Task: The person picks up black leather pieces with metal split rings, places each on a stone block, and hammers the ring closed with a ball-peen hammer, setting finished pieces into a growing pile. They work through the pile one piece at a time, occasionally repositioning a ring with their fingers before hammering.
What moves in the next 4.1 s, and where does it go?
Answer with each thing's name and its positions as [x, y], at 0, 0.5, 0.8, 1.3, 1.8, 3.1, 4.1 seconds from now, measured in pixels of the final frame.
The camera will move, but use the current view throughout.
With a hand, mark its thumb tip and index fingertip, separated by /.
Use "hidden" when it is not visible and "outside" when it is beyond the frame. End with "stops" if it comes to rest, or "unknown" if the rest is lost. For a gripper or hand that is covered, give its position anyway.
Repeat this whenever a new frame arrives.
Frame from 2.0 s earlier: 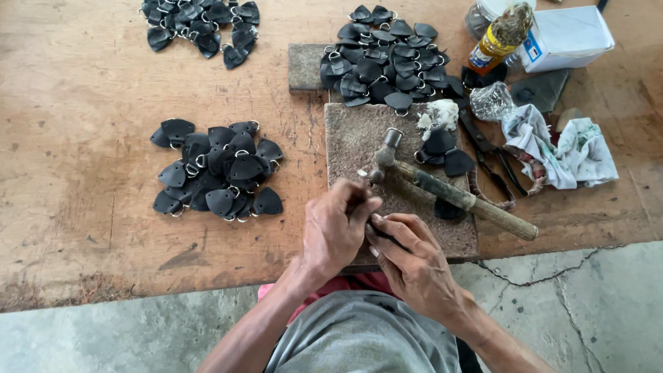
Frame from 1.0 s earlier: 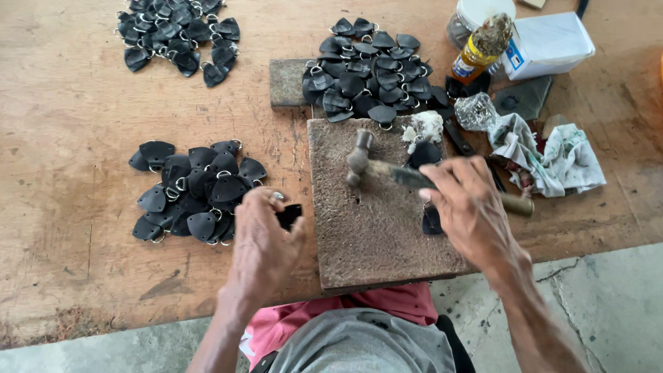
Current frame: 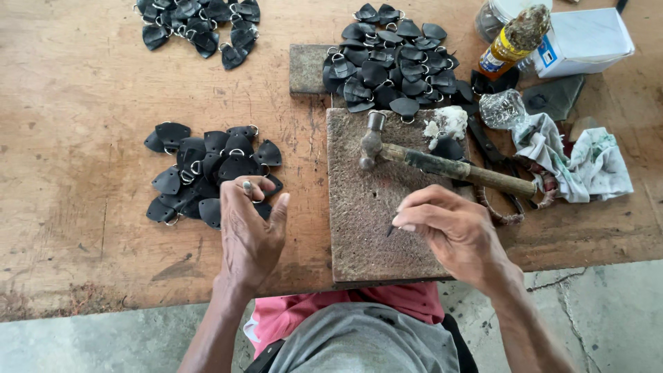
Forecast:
ball-peen hammer: [439, 166] [439, 166] [439, 166] [439, 166] [440, 160] [460, 218] [508, 211]
thin metal punch: [250, 191] [300, 200] [321, 194] [353, 196] [358, 203] [374, 206] [383, 200]
black leather piece with ring: [398, 224] [379, 218] stops
left hand: [285, 199]/[259, 195] [315, 207]/[308, 202] [339, 210]/[335, 203] [365, 214]/[360, 204] [366, 219]/[363, 211] [372, 215]/[373, 208] [391, 213]/[383, 206]
right hand: [410, 221]/[398, 224] [379, 235]/[372, 197] [378, 239]/[373, 189] [411, 190]/[410, 155] [417, 163]/[423, 128] [456, 239]/[465, 221] [492, 233]/[497, 215]

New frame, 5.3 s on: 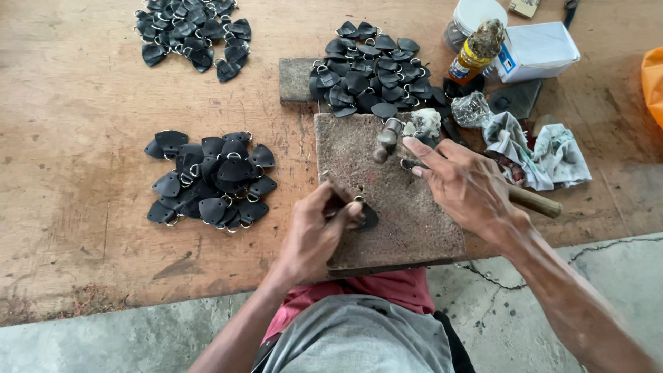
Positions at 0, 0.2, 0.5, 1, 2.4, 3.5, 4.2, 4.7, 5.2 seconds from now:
ball-peen hammer: [456, 172] [438, 170] [441, 173] [441, 173] [441, 173] [441, 173] [493, 151] [442, 200] [485, 181]
thin metal punch: [341, 194] [300, 210] [309, 217] [309, 214] [347, 186] [367, 201] [368, 194] [370, 194] [379, 192]
left hand: [354, 206]/[348, 204] [318, 222]/[314, 219] [324, 228]/[320, 226] [325, 227]/[321, 224] [359, 204]/[350, 196] [362, 214]/[364, 206] [366, 204]/[365, 197] [364, 204]/[368, 196] [370, 203]/[375, 194]
right hand: [420, 174]/[409, 139] [407, 178]/[386, 153] [368, 224]/[353, 207] [376, 238]/[385, 229] [383, 260]/[361, 232] [414, 202]/[415, 183] [483, 161]/[479, 161] [450, 221]/[455, 218] [493, 219]/[486, 210]

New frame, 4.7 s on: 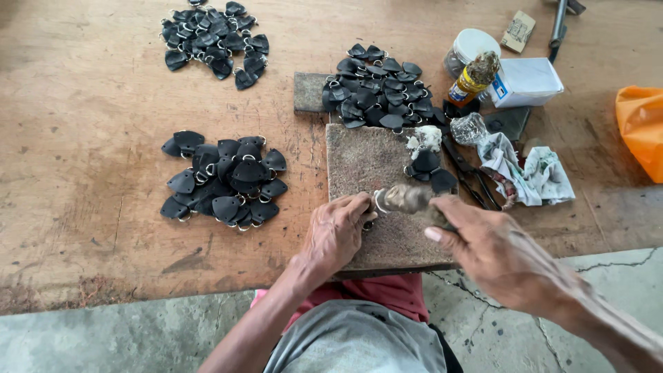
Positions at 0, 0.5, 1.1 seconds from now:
ball-peen hammer: [440, 212] [482, 195] [441, 209]
right hand: [447, 233]/[452, 231] [487, 231]/[481, 223] [436, 230]/[444, 217]

